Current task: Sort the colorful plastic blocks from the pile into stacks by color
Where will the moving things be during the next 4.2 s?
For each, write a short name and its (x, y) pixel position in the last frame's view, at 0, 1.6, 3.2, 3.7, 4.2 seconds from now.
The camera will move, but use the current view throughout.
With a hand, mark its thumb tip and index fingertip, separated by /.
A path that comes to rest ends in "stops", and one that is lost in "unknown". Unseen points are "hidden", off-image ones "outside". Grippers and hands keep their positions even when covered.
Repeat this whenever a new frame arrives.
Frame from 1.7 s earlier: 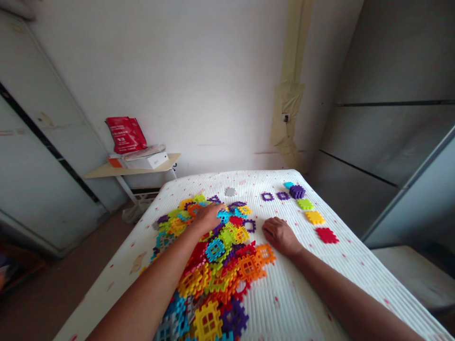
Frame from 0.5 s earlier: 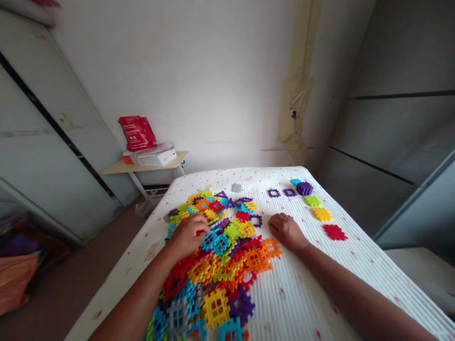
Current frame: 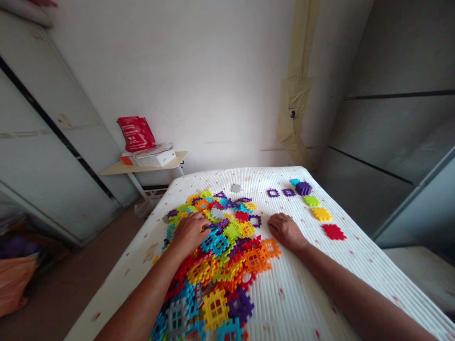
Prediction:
purple window block: hidden (225, 234) (286, 192) (285, 192) hidden
left hand: (208, 230)/(211, 230) (227, 246)/(216, 226) unknown
right hand: (270, 224)/(271, 230) (230, 263)/(226, 233) (289, 196)/(284, 191) stops

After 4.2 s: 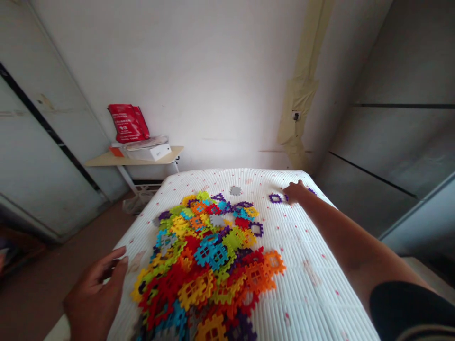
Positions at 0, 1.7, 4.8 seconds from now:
purple window block: (164, 216) hidden (288, 198)
right hand: (292, 203)/(286, 197) (277, 237)/(277, 239) (295, 203)/(286, 198)

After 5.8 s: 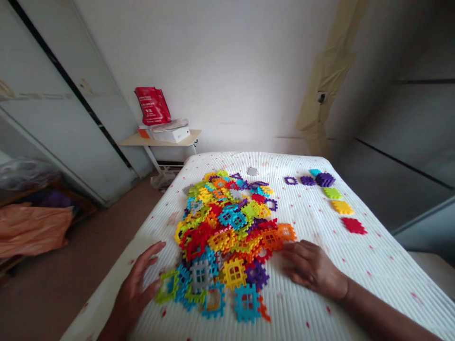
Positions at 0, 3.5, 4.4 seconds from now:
purple square block: (257, 276) (257, 276) (256, 262)
left hand: (159, 277)/(159, 246) (172, 258)/(166, 242) (176, 253)/(168, 239)

